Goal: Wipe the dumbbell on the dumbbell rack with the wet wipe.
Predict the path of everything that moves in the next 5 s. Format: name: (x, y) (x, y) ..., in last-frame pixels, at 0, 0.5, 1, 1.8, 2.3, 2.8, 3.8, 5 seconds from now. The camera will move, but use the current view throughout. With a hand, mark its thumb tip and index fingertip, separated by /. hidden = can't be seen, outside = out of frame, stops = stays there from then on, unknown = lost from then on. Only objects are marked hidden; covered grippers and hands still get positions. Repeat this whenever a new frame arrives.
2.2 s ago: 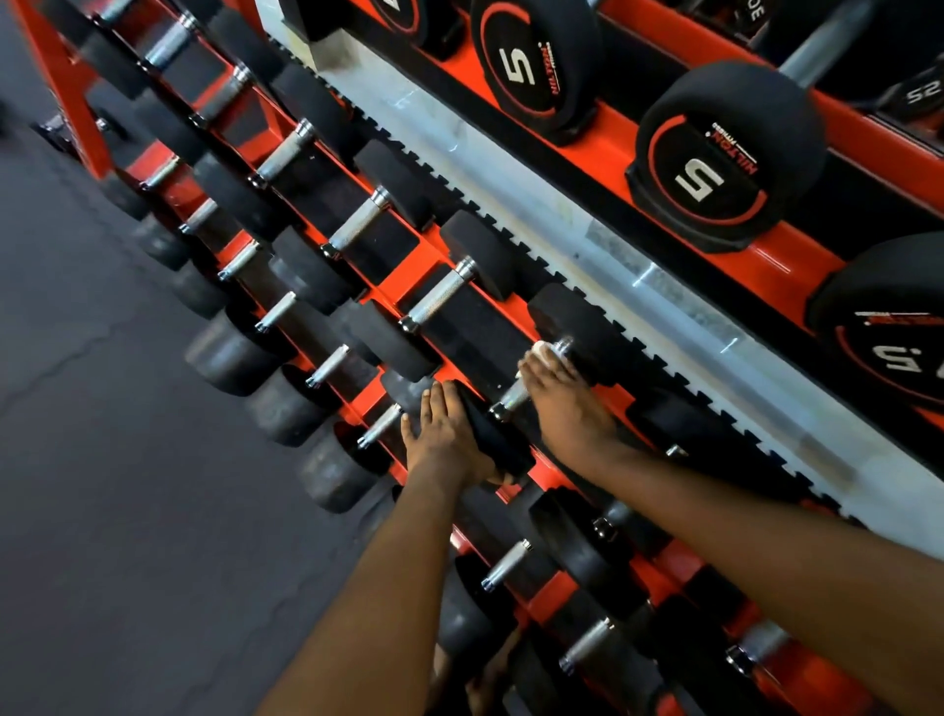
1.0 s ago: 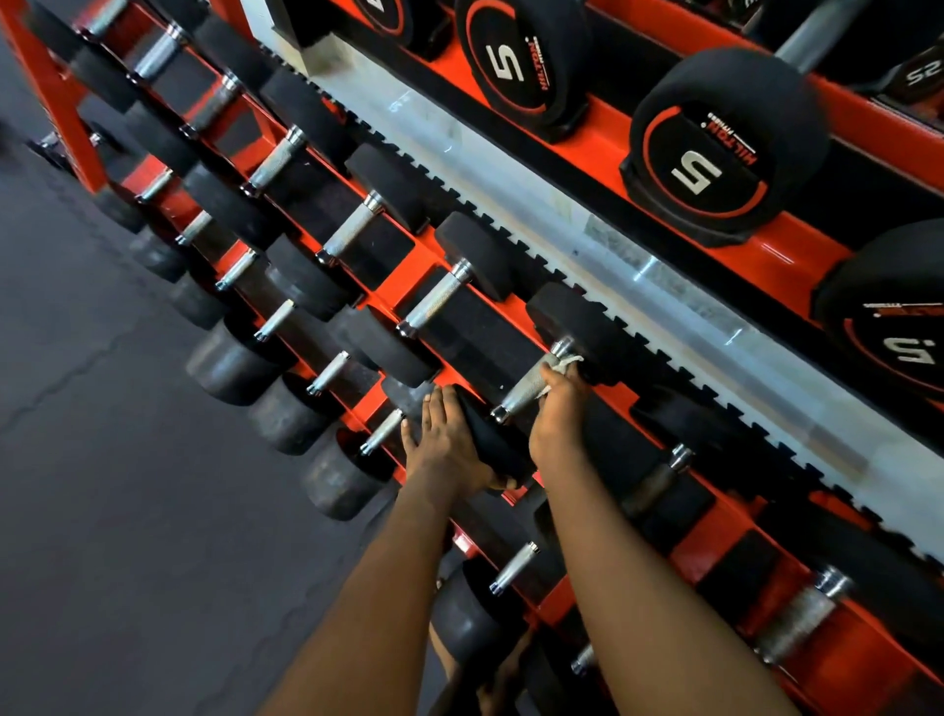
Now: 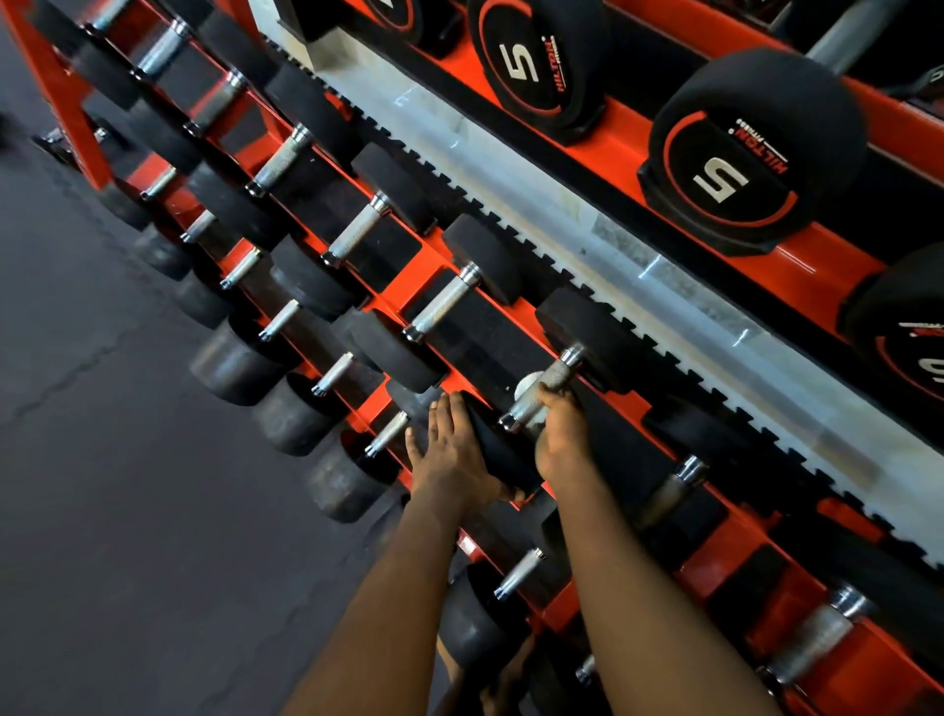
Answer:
white wet wipe: (531, 391) (535, 426) (535, 425) (507, 369) (407, 316) (413, 308) (415, 314) hidden
left hand: (523, 494)/(448, 389) (522, 496)/(448, 391) (520, 492)/(451, 390) (439, 406)/(402, 368) (416, 391)/(354, 311) (422, 371)/(355, 312) (414, 376)/(359, 313) (416, 377)/(360, 313)
right hand: (530, 401)/(529, 384) (528, 428)/(524, 410) (526, 437)/(528, 426) (514, 379)/(504, 352) (434, 344)/(398, 308) (426, 343)/(404, 310) (455, 350)/(407, 309) (415, 357)/(400, 322)

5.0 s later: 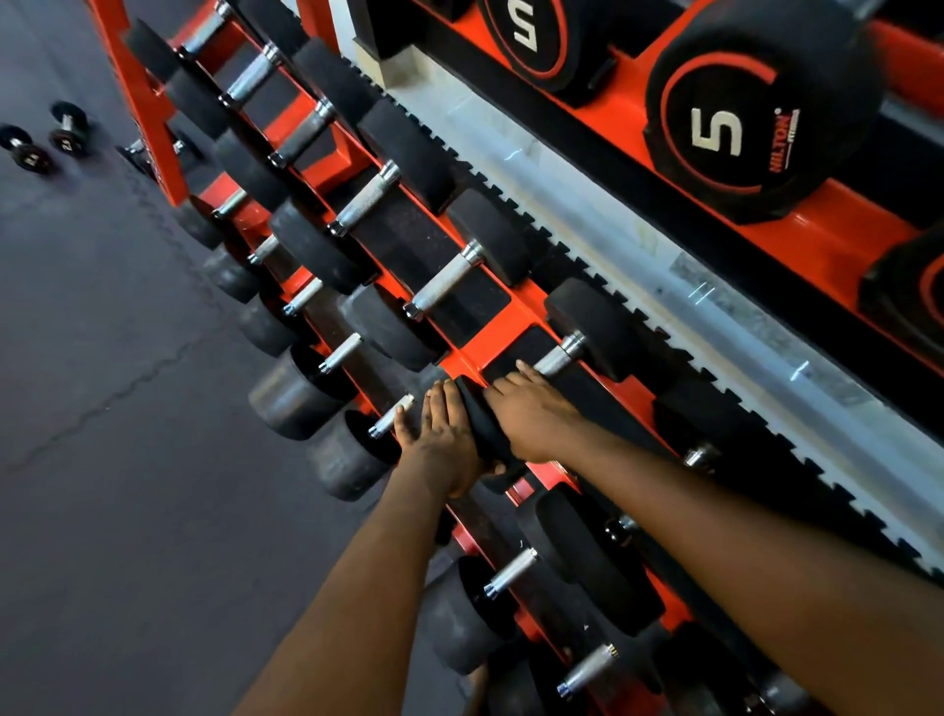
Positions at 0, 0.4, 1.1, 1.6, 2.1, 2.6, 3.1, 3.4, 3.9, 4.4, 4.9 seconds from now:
white wet wipe: hidden (517, 402) (526, 408) (527, 422) (539, 399) (577, 359) (571, 347) (567, 339) (494, 331) (429, 279) (419, 280)
left hand: (506, 462)/(445, 380) (504, 460)/(444, 379) (503, 463)/(443, 379) (503, 461)/(443, 379) (503, 462)/(443, 379) (502, 461)/(441, 378) (503, 460)/(444, 377) (508, 461)/(448, 378) (398, 342)/(360, 292) (409, 360)/(358, 284) (411, 363)/(359, 287)
right hand: (506, 437)/(489, 393) (536, 470)/(500, 403) (506, 415)/(509, 406) (521, 425)/(520, 410) (541, 398)/(538, 381) (569, 370)/(566, 356) (544, 370)/(537, 338) (562, 384)/(550, 344) (510, 338)/(495, 326) (422, 329)/(404, 300) (411, 314)/(407, 318)

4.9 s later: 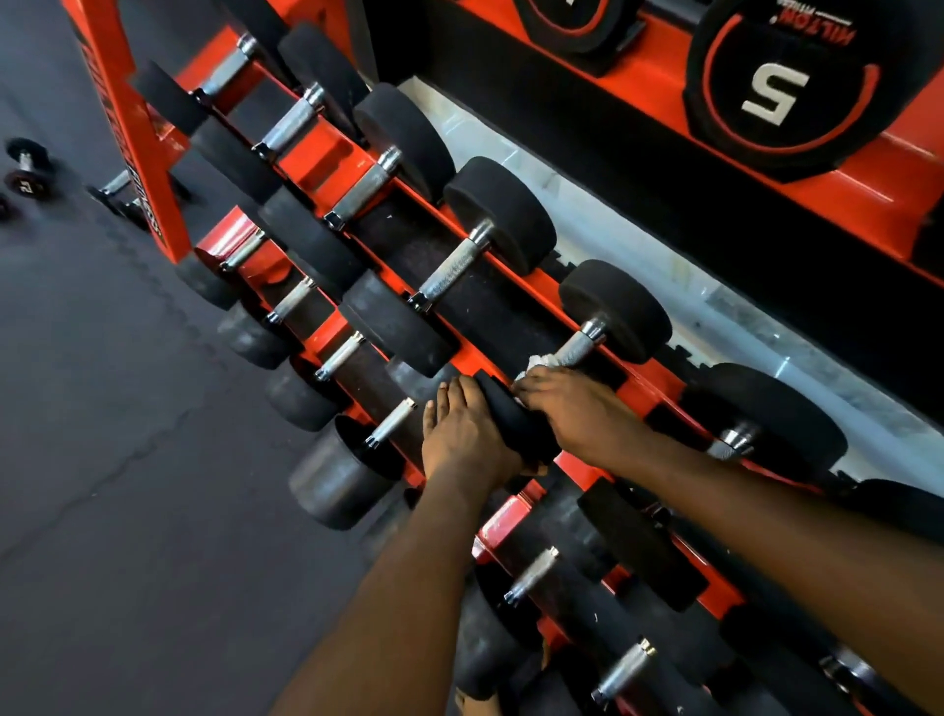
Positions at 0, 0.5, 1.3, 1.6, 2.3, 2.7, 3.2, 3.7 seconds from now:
white wet wipe: (538, 365) (538, 377) (546, 394) (552, 403) (534, 376) (535, 374) (530, 367) (533, 375)
right hand: (538, 409)/(521, 408) (546, 407)/(516, 399) (548, 404)/(537, 392) (542, 415)/(528, 403) (556, 407)/(530, 380) (557, 405)/(527, 377) (544, 371)/(536, 361) (553, 413)/(520, 387)

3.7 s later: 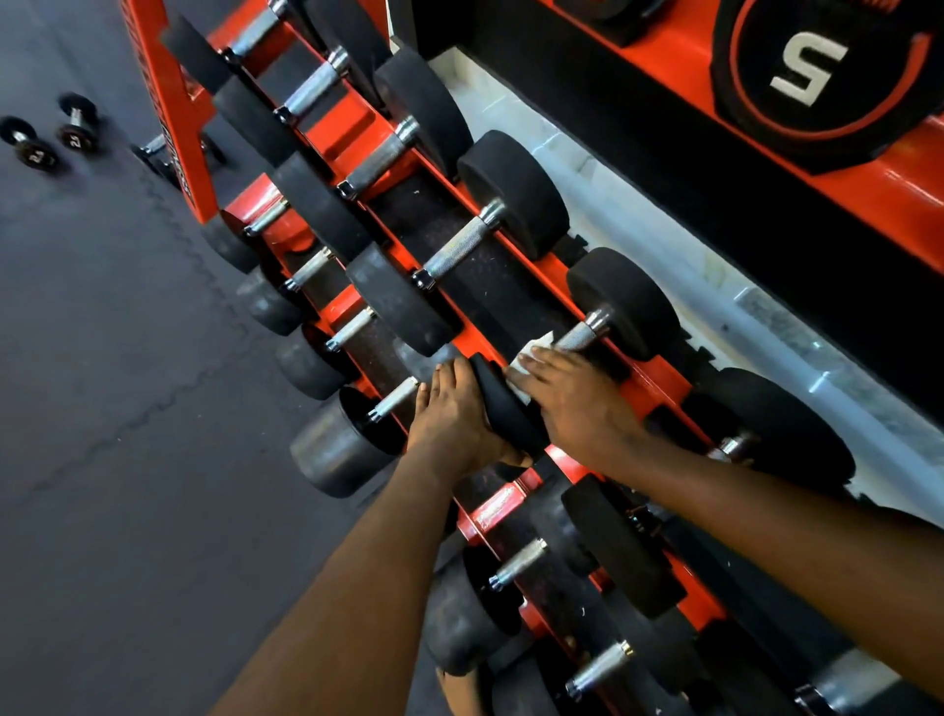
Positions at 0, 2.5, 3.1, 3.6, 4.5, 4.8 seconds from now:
white wet wipe: (529, 363) (555, 365) (553, 396) (506, 313) (439, 248) (453, 225)
left hand: (530, 465)/(467, 365) (534, 459)/(467, 357) (533, 458)/(467, 363) (431, 316)/(368, 239) (410, 341)/(365, 238) (412, 339)/(358, 237)
right hand: (545, 403)/(515, 374) (567, 357)/(557, 355) (562, 387)/(549, 393) (520, 319)/(513, 289) (443, 251)/(436, 246) (443, 251)/(439, 246)

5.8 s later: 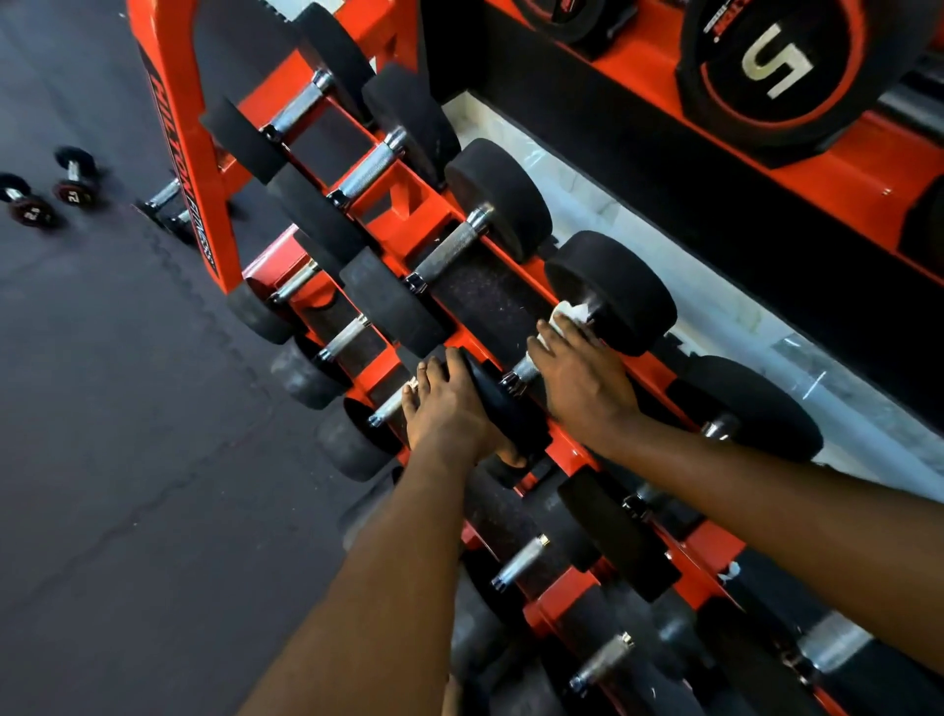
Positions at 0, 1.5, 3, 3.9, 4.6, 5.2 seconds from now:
white wet wipe: (566, 316) (548, 351) (125, 233) hidden hidden hidden
right hand: (557, 369)/(539, 338) (554, 341)/(552, 335) (218, 132)/(229, 65) unknown

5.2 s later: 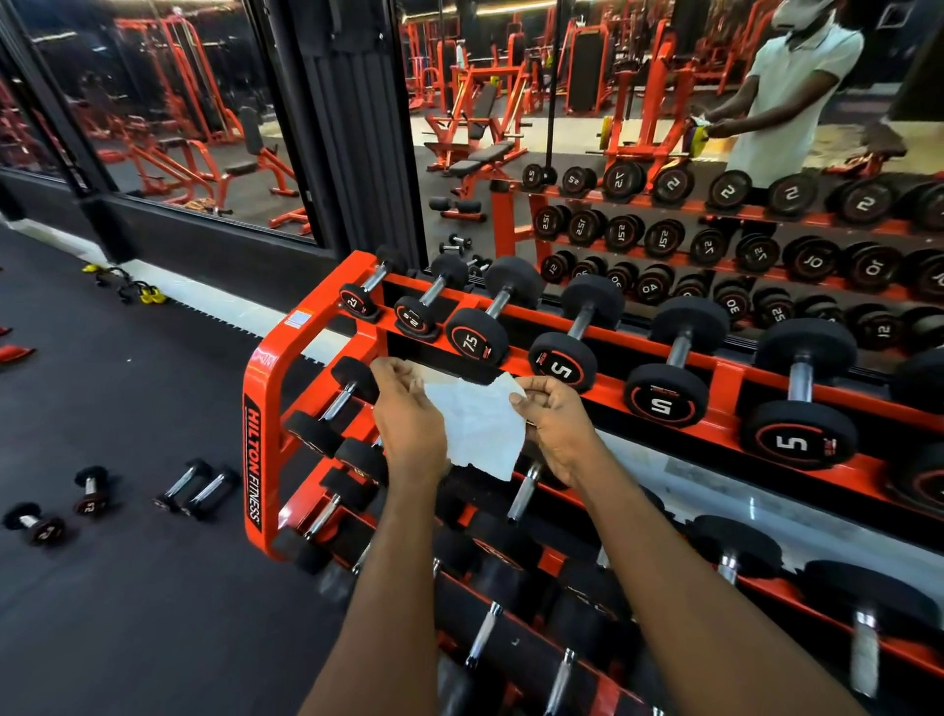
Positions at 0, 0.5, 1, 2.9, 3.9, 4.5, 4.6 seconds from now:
white wet wipe: (478, 424) (506, 415) (517, 405) (460, 448) (480, 458) (443, 452) (450, 454)
left hand: (411, 382)/(408, 369) (451, 371)/(451, 359) (456, 361)/(455, 355) (347, 424)/(344, 409) (473, 412)/(460, 422) (413, 423)/(392, 415) (406, 422)/(388, 416)
right hand: (511, 400)/(511, 391) (552, 391)/(540, 375) (546, 374)/(559, 378) (533, 405)/(526, 397) (512, 424)/(520, 430) (479, 431)/(493, 426) (478, 423)/(487, 419)

